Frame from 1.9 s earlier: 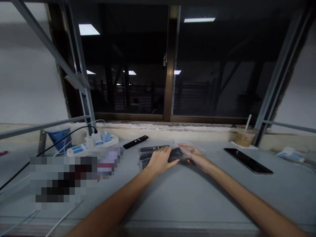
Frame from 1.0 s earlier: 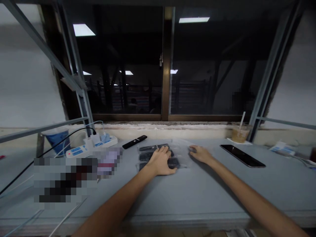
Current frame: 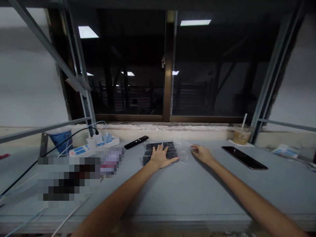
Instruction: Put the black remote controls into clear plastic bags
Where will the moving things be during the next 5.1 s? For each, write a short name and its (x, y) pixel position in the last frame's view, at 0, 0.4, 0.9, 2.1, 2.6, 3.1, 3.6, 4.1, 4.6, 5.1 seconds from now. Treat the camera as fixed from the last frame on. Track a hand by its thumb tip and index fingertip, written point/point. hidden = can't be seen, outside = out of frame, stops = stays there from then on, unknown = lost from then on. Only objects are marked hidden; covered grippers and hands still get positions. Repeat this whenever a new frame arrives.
black remote control: (136, 142) (136, 142) (136, 142) (138, 142) (157, 131) (185, 143) (193, 137) (194, 134) (190, 129) (187, 131)
clear plastic bag: (190, 147) (186, 145) (182, 148) (162, 154) (170, 155) (177, 161) (178, 157) (162, 150) (155, 150) (149, 148)
left hand: (179, 158)/(168, 147) (176, 152)/(167, 145) (162, 148)/(157, 139) (140, 145)/(136, 141) (156, 136)/(154, 127) (181, 152)/(184, 143) (183, 168)/(188, 164) (160, 146)/(163, 146) (179, 161)/(176, 148) (160, 145)/(163, 144)
right hand: (193, 151)/(191, 148) (194, 151)/(192, 150) (194, 151)/(191, 150) (178, 153)/(172, 152) (185, 141)/(183, 137) (193, 136)/(189, 137) (202, 133)/(199, 133) (203, 132)/(202, 130) (192, 139)/(190, 133) (194, 141)/(186, 140)

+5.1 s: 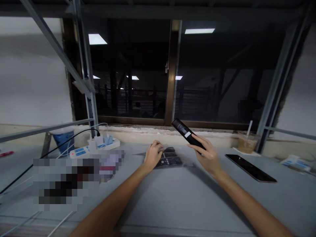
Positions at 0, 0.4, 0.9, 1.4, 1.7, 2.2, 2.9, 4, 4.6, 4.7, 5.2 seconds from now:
black remote control: (189, 136) (191, 141) (190, 148) (181, 154) (174, 156) (166, 161) (172, 154) (164, 173) (163, 171) stops
clear plastic bag: (149, 152) (146, 151) (151, 154) (147, 159) (146, 159) (152, 162) (167, 156) (170, 171) (169, 170) stops
left hand: (161, 150)/(164, 149) (158, 148)/(161, 145) (167, 156)/(172, 149) (172, 160)/(170, 154) (172, 159)/(171, 155) (181, 164)/(179, 157) (175, 159)/(171, 151) (187, 179)/(184, 171) (182, 164)/(174, 150) (175, 160)/(167, 148) (155, 145)/(151, 143)
right hand: (196, 148)/(188, 146) (198, 141)/(202, 137) (197, 142)/(200, 140) (194, 143)/(187, 146) (188, 148)/(179, 150) (181, 154)/(175, 159) (188, 149)/(184, 148) (192, 149)/(187, 150) (189, 155)/(184, 154) (191, 154)/(186, 153) (191, 154)/(188, 149)

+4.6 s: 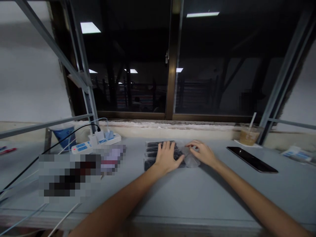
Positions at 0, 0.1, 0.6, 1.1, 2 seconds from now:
left hand: (184, 157)/(175, 144) (177, 153)/(168, 142) (156, 139)/(152, 137) (144, 146)/(143, 146) (144, 146)/(143, 145)
right hand: (190, 148)/(185, 148) (193, 147)/(188, 146) (193, 147)/(189, 143) (192, 153)/(190, 149) (192, 153)/(191, 149)

